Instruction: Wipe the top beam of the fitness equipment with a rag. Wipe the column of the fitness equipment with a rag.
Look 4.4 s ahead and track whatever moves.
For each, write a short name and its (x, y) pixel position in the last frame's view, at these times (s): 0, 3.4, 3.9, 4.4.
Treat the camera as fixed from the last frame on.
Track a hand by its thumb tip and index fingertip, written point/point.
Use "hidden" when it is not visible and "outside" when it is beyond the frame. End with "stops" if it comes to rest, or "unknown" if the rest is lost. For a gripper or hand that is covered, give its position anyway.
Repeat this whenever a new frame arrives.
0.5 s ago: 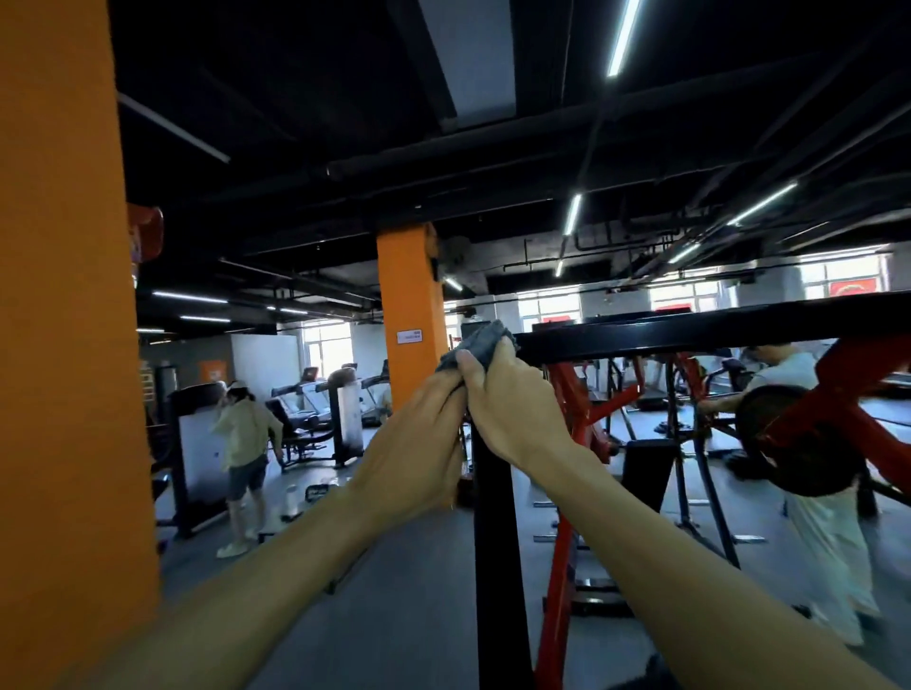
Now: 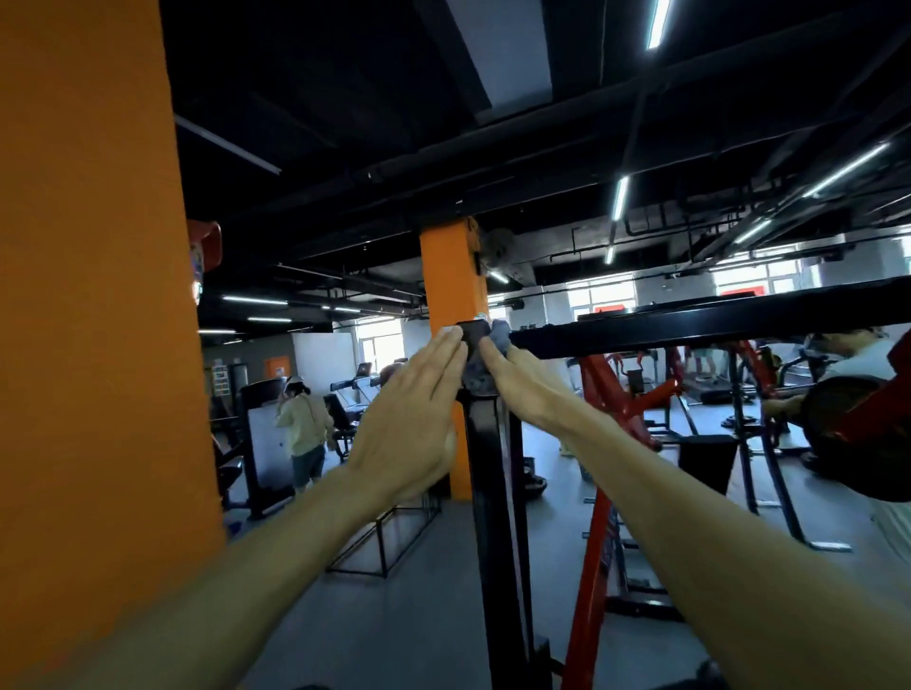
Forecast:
gray rag: (484, 356) (503, 474) (511, 547) (520, 628)
left hand: (436, 418)/(456, 344) (439, 514)/(469, 464) unknown
right hand: (482, 333)/(477, 364) (466, 506)/(518, 436) unknown

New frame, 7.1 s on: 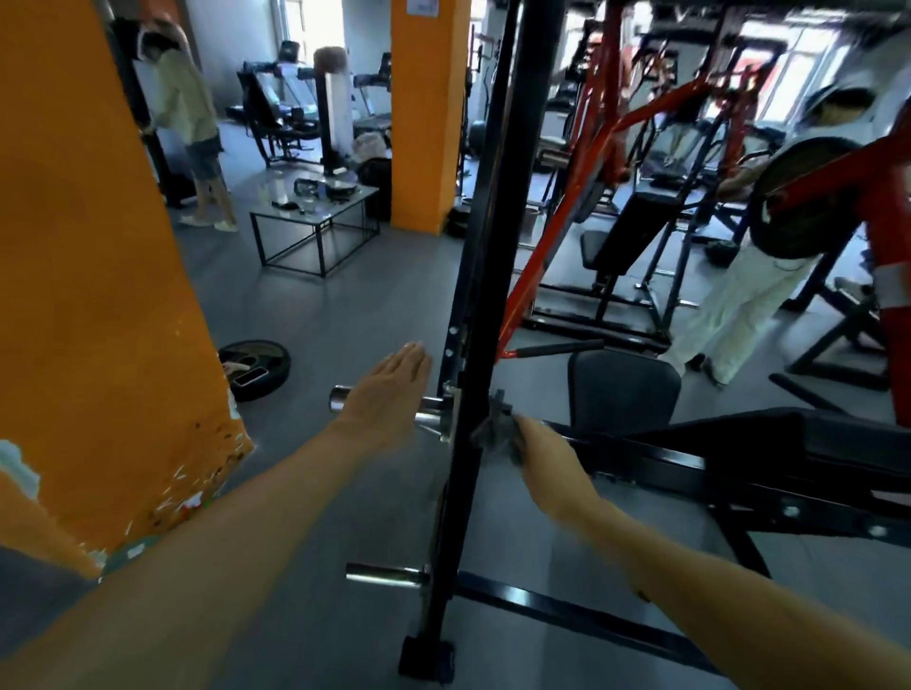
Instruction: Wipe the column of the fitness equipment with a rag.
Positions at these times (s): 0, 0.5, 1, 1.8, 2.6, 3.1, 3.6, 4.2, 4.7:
gray rag: (498, 428) (523, 272) (501, 329) (516, 420) (537, 432) (527, 433) (566, 439) (563, 436) (504, 338)
left hand: (396, 399)/(422, 346) (499, 288)/(542, 241) (496, 295)/(538, 260) (481, 400)/(502, 358) (470, 405)/(486, 363) (486, 412)/(497, 376) (501, 452)/(518, 403) (493, 460)/(516, 408) (496, 361)/(535, 323)
right hand: (519, 447)/(509, 421) (516, 298)/(506, 272) (494, 365)/(494, 337) (500, 425)/(502, 386) (548, 459)/(550, 429) (539, 459)/(541, 418) (567, 471)/(573, 429) (586, 461)/(572, 429) (502, 352)/(499, 333)

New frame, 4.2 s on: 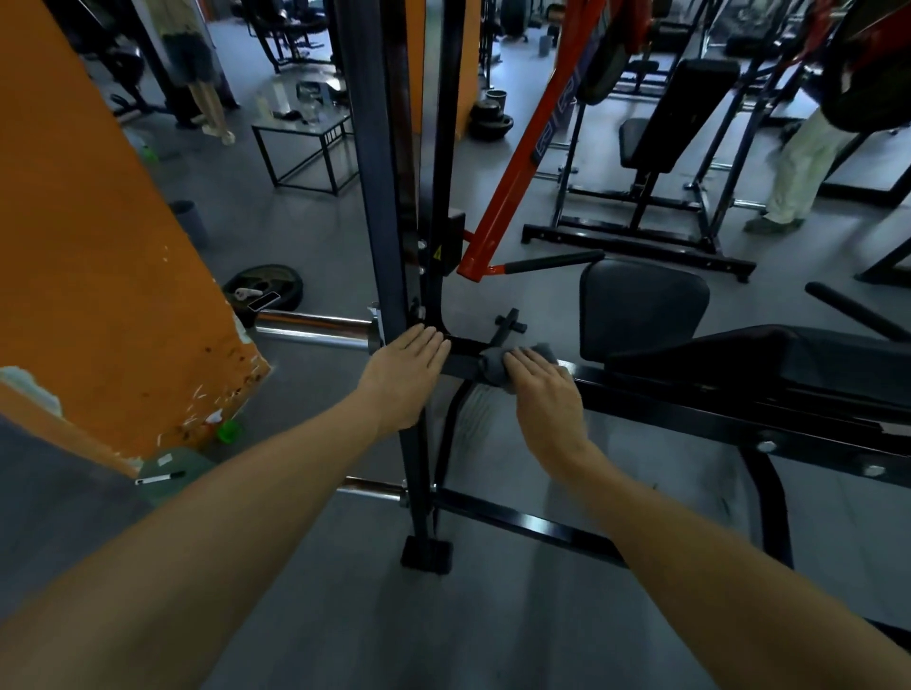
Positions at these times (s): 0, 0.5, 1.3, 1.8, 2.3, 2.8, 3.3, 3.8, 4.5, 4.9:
gray rag: (503, 363) (416, 250) (420, 394) (416, 415) (420, 441) (426, 466) (427, 486) (422, 493) (434, 491) (427, 513)
left hand: (420, 388)/(447, 332) (386, 279)/(430, 229) (360, 388)/(410, 372) (388, 405)/(424, 390) (412, 434)/(438, 415) (418, 453)/(438, 438) (411, 452)/(430, 439) (413, 464)/(434, 450) (417, 485)/(435, 460) (417, 500)/(441, 482)
right hand: (527, 390)/(513, 355) (408, 268)/(415, 245) (413, 416)/(409, 402) (393, 439)/(412, 402) (399, 464)/(422, 424) (408, 487)/(430, 454) (404, 506)/(425, 480) (419, 503)/(423, 485) (434, 506)/(435, 489) (425, 531)/(430, 511)

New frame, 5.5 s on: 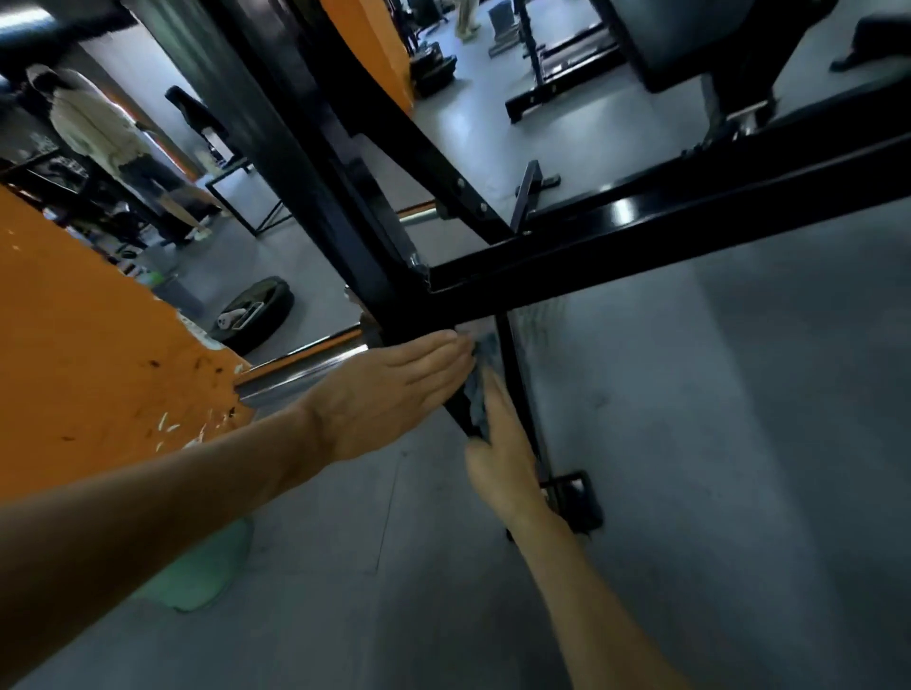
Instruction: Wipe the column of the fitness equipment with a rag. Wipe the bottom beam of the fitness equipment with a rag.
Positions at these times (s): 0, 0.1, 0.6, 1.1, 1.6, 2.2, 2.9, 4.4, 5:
gray rag: (480, 377) (493, 403) (522, 449) (535, 460) (588, 459) (565, 489) (592, 407) (444, 289) (559, 259)
left hand: (418, 379)/(468, 347) (431, 398)/(469, 360) (489, 450)/(520, 396) (504, 478)/(537, 429) (513, 477)/(535, 436) (515, 474)/(531, 441) (475, 347)/(469, 301) (398, 176)/(381, 174) (442, 201)/(423, 211)
right hand: (477, 437)/(481, 363) (489, 451)/(500, 388) (513, 498)/(526, 438) (539, 509)/(541, 451) (596, 494)/(579, 484) (567, 524)/(559, 493) (574, 372)/(573, 371) (436, 264)/(450, 278) (491, 337)/(482, 291)

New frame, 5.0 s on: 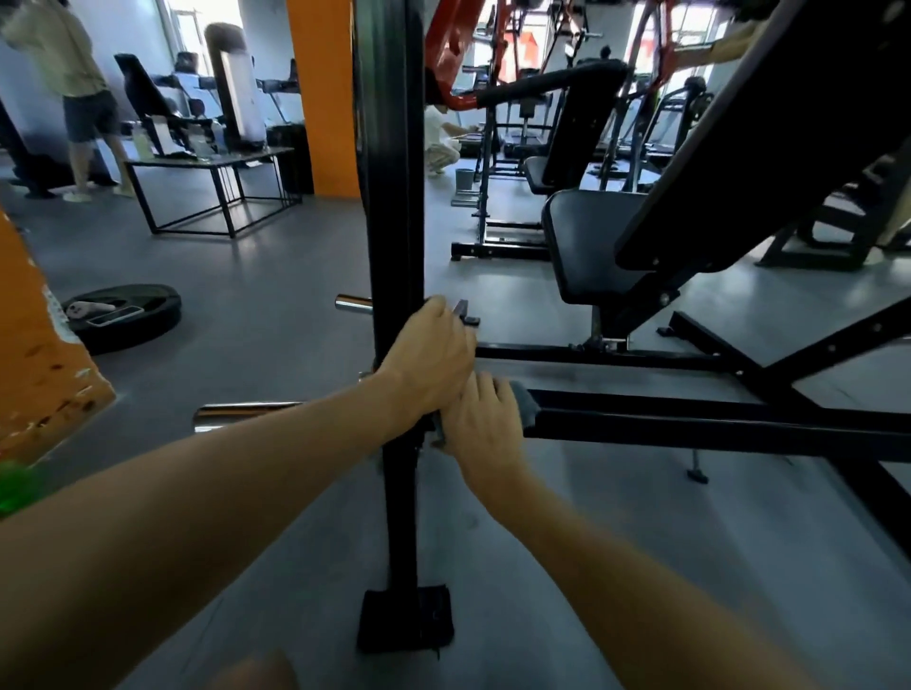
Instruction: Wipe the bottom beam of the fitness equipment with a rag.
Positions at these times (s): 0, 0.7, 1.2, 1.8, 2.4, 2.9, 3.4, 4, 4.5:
gray rag: (515, 407) (487, 428) (682, 426) (858, 439) (697, 428) (691, 425) outside outside outside
left hand: (467, 345)/(446, 343) (542, 302)/(531, 320) (626, 370)/(623, 388) (705, 468)/(655, 409) (644, 433)/(650, 417) (646, 454)/(640, 410) (851, 467)/(901, 399) outside outside
right hand: (446, 445)/(455, 409) (508, 417)/(507, 399) (695, 440)/(714, 404) (857, 470)/(893, 418) (695, 461)/(713, 394) (717, 438)/(715, 401) outside outside outside

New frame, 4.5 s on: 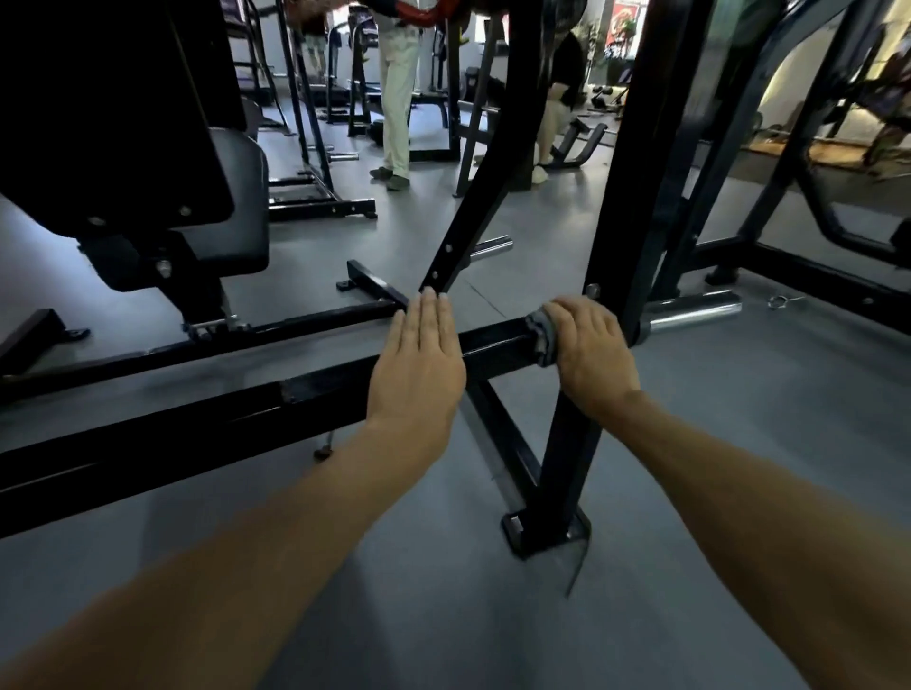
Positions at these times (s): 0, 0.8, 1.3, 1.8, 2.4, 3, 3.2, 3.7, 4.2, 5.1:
gray rag: (545, 334) (541, 334) (496, 346) (557, 465) (587, 370) (597, 374) (582, 382) (580, 387) (559, 454) (514, 532)
left hand: (435, 395)/(434, 295) (463, 399)/(450, 313) (456, 393)/(451, 314) (478, 397)/(463, 317) (477, 374)/(460, 312) (533, 491)/(540, 427) (561, 498)/(563, 430) (522, 581)/(503, 500) (494, 631)/(488, 538) (495, 632)/(490, 537)
right hand: (568, 356)/(561, 305) (547, 352)/(550, 306) (501, 361)/(496, 319) (569, 457)/(564, 439) (592, 386)/(588, 371) (608, 418)/(574, 382) (579, 429)/(557, 382) (586, 433)/(552, 391) (552, 493)/(528, 459) (529, 554)/(521, 519)

